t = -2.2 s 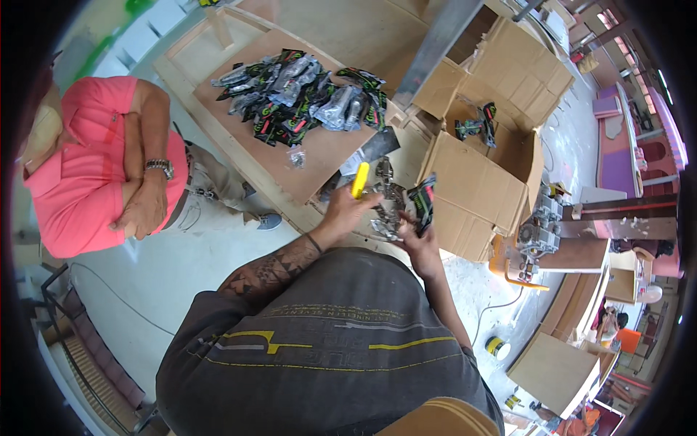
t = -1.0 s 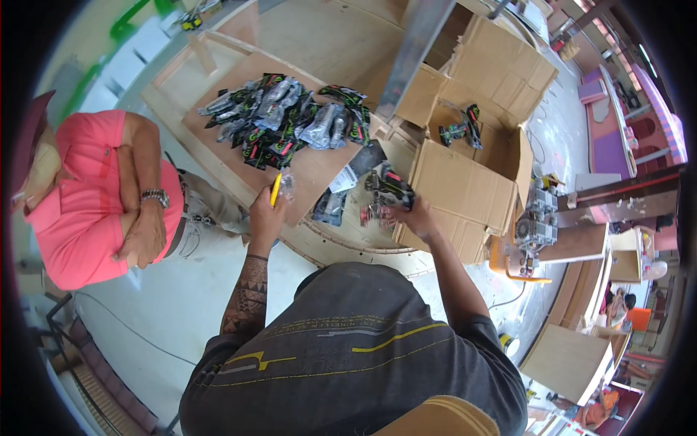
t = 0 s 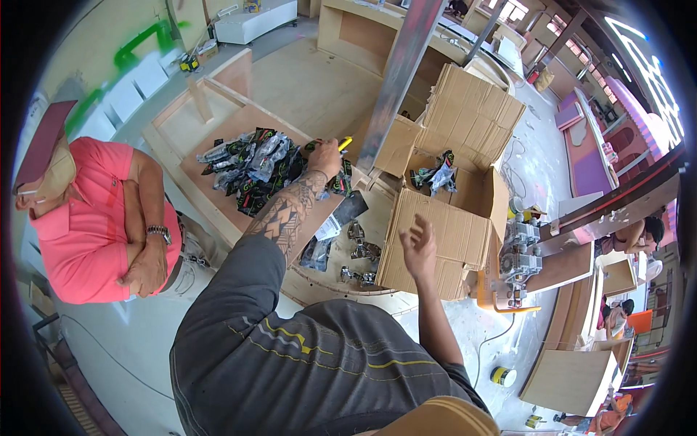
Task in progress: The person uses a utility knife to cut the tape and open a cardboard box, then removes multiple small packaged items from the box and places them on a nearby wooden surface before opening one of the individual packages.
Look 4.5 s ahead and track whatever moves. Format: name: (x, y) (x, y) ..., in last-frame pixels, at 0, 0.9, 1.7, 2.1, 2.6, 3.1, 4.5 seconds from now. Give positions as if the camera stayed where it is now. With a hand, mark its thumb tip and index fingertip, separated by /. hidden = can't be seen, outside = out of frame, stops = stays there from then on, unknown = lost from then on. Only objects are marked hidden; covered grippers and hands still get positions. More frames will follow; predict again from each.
yellow utility knife: (343, 145) (337, 232) (348, 225) (366, 256) (388, 251) (416, 237) (374, 256)
black and clear plastic hinge packet: (323, 148) (370, 271) (375, 273) (387, 271) (414, 273) (431, 285) (385, 276)
left hand: (339, 154)/(335, 145) (352, 250)/(341, 246) (361, 244)/(350, 238) (362, 263)/(346, 261) (377, 254)/(364, 249) (422, 253)/(415, 241) (381, 274)/(376, 272)
right hand: (406, 231)/(422, 217) (369, 255)/(362, 249) (380, 253)/(376, 254) (391, 251)/(390, 254) (419, 261)/(421, 256) (444, 259)/(439, 259) (374, 293)/(387, 261)

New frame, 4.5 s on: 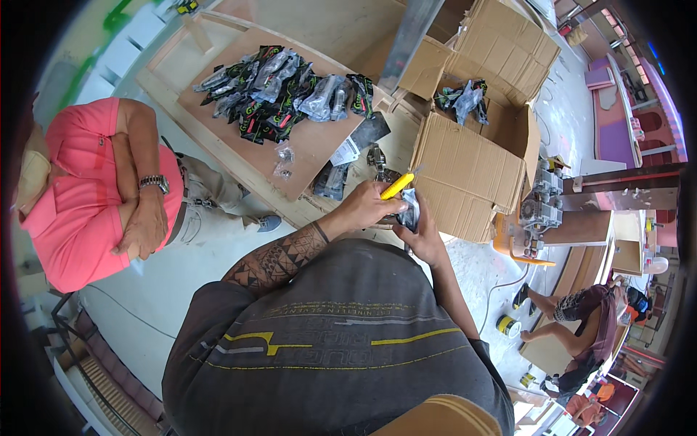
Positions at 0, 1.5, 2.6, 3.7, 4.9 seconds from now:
yellow utility knife: (396, 186) (379, 174) (353, 159) (346, 160) (379, 176)
black and clear plastic hinge packet: (408, 210) (398, 194) (388, 202) (388, 200) (409, 195)
metal cabinet hinge: hidden hidden hidden (364, 175) (383, 204)
left hand: (404, 208)/(398, 205) (383, 182)/(375, 176) (364, 171)/(362, 177) (356, 169)/(347, 178) (385, 187)/(376, 185)
right hand: (394, 229)/(410, 193) (407, 185)/(405, 187) (402, 199)/(405, 195) (384, 205)/(399, 197) (403, 193)/(402, 190)

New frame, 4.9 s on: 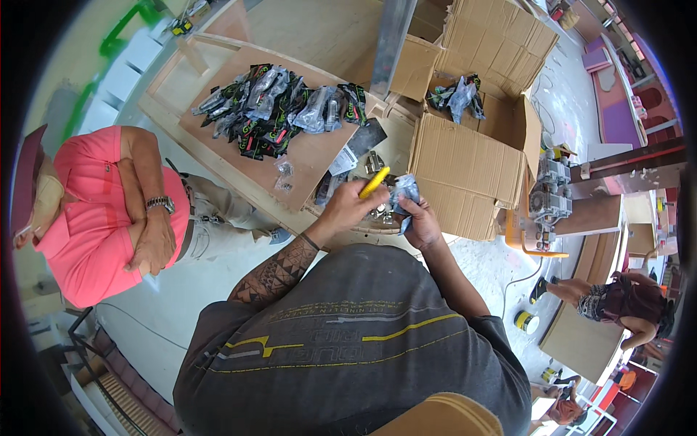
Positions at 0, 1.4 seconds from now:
yellow utility knife: (375, 182) (292, 177)
black and clear plastic hinge packet: (405, 198) (470, 102)
metal cabinet hinge: (383, 209) (385, 189)
left hand: (382, 192)/(373, 191) (301, 182)/(297, 179)
right hand: (401, 197)/(399, 193) (337, 201)/(328, 195)

